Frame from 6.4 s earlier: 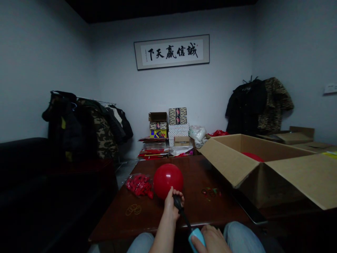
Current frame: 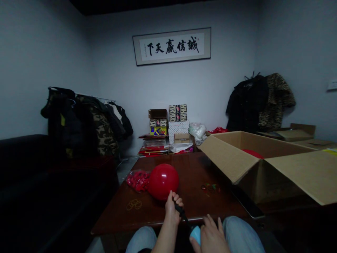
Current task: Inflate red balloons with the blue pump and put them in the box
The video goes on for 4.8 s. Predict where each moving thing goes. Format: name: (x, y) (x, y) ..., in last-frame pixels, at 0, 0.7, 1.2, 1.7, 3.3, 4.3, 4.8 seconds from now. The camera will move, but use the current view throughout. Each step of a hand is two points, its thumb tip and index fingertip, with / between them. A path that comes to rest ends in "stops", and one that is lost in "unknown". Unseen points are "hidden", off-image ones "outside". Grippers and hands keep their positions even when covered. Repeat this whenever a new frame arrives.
inflated red balloon: (164, 182) (171, 181) (158, 181) (167, 183) (173, 180) (166, 178) (168, 181)
blue hand pump with black nozzle: (194, 233) (189, 222) (201, 245) (193, 235) (195, 233) (201, 244) (199, 240)
left hand: (173, 189)/(173, 196) (174, 186)/(174, 195) (165, 182)/(165, 190) (176, 196)/(176, 203) (178, 193)/(180, 201) (171, 187)/(171, 194) (173, 193)/(175, 201)
right hand: (194, 236)/(200, 229) (189, 229)/(195, 217) unknown

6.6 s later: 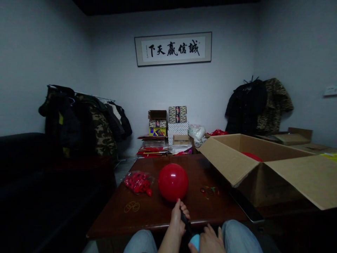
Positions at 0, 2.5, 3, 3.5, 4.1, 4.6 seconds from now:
inflated red balloon: (173, 183) (171, 181) (167, 182) (171, 183) (172, 180) (163, 181)
blue hand pump with black nozzle: (194, 240) (196, 243) (189, 233) (192, 231) (194, 237) (211, 250)
left hand: (180, 198)/(181, 206) (174, 195)/(175, 202) (175, 196)/(176, 203) (179, 198)/(179, 207) (175, 192)/(176, 201) (170, 186)/(169, 194)

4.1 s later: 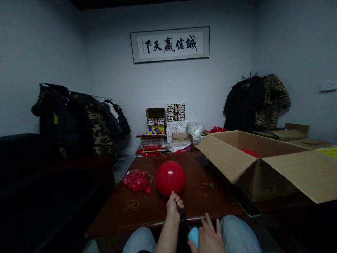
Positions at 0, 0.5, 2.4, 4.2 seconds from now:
inflated red balloon: (170, 179) (161, 180) (167, 180) (169, 181)
blue hand pump with black nozzle: (193, 234) (209, 246) (194, 239) (190, 233)
left hand: (174, 191)/(174, 199) (168, 184)/(167, 192) (174, 192)/(175, 200) (177, 194)/(178, 202)

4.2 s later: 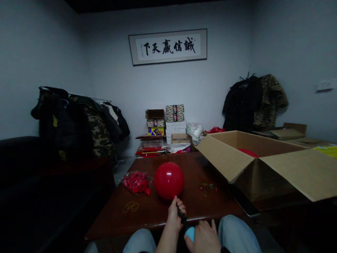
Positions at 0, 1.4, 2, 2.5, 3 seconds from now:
blue hand pump with black nozzle: (190, 233) (196, 238) (190, 233) (200, 248) (193, 239)
left hand: (176, 195)/(178, 202) (174, 192)/(176, 201) (177, 193)/(178, 200) (170, 185)/(170, 192) (174, 194)/(175, 202)
right hand: (188, 233)/(194, 231) (194, 240)/(199, 235) (189, 235)/(195, 233) unknown

